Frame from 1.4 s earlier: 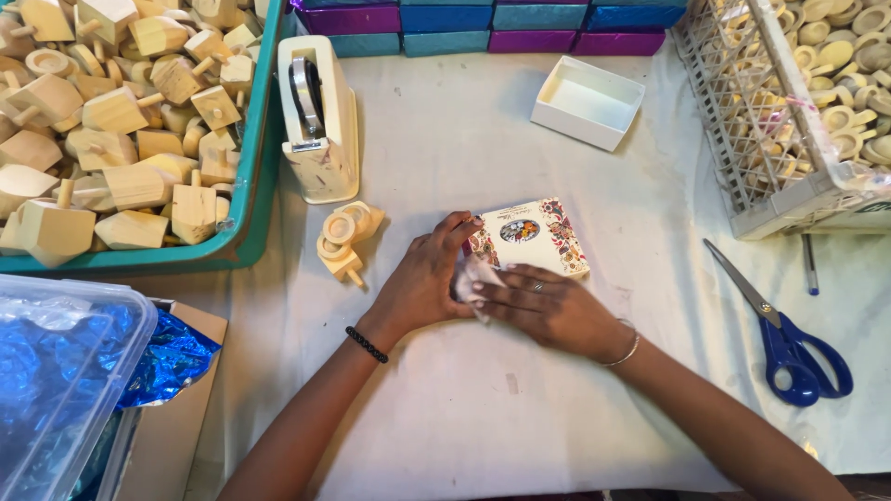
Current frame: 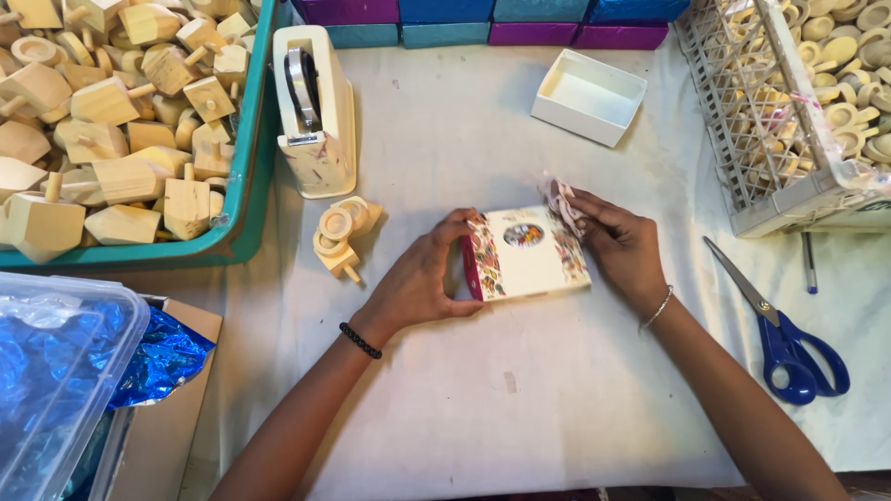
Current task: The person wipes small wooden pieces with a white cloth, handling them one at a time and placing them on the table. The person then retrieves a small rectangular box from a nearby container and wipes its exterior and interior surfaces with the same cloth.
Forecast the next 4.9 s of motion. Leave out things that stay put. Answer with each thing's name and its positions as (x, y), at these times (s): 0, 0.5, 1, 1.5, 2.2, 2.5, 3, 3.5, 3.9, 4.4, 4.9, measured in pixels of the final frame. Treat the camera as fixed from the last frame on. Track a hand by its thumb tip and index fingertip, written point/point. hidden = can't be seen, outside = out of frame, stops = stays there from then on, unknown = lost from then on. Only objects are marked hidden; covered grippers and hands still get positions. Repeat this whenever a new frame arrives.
floral-patterned box lid: (526, 255) (500, 217) (528, 257) (524, 261) (519, 258) (528, 223) (511, 193) (506, 216) (523, 262) (523, 250) (518, 265)
crumpled white cloth: (561, 206) (549, 216) (485, 269) (540, 227) (525, 245) (600, 205) (540, 239) (540, 241) (536, 245) (487, 279) (497, 251)
left hand: (482, 310)/(471, 227) (480, 279)/(440, 196) (484, 315)/(480, 229) (488, 316)/(478, 230) (486, 313)/(476, 228) (485, 299)/(473, 226) (426, 226)/(439, 242) (485, 284)/(485, 252) (468, 267)/(471, 231) (493, 315)/(483, 220) (497, 317)/(482, 223)
right hand: (581, 223)/(571, 198) (567, 235)/(565, 217) (517, 306)/(490, 271) (556, 252)/(553, 220) (555, 267)/(536, 256) (616, 215)/(605, 195) (567, 255)/(550, 241) (562, 253)/(549, 243) (562, 263)/(544, 248) (511, 301)/(491, 295) (507, 252)/(499, 249)

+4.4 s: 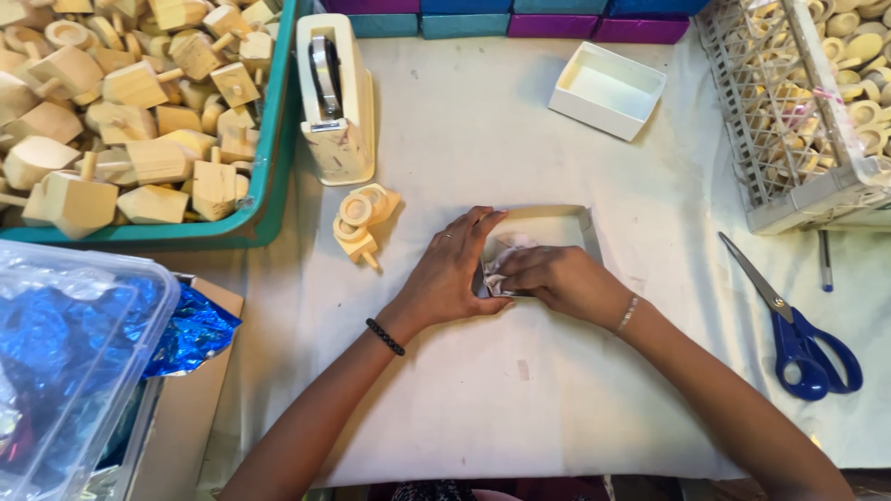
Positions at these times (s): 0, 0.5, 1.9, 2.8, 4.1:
crumpled white cloth: (503, 270) (513, 243) (500, 226) (570, 216) (508, 292)
right hand: (526, 292)/(507, 286) (523, 244)/(515, 241) (508, 250)/(511, 240) (569, 229)/(582, 242) (511, 296)/(517, 298)

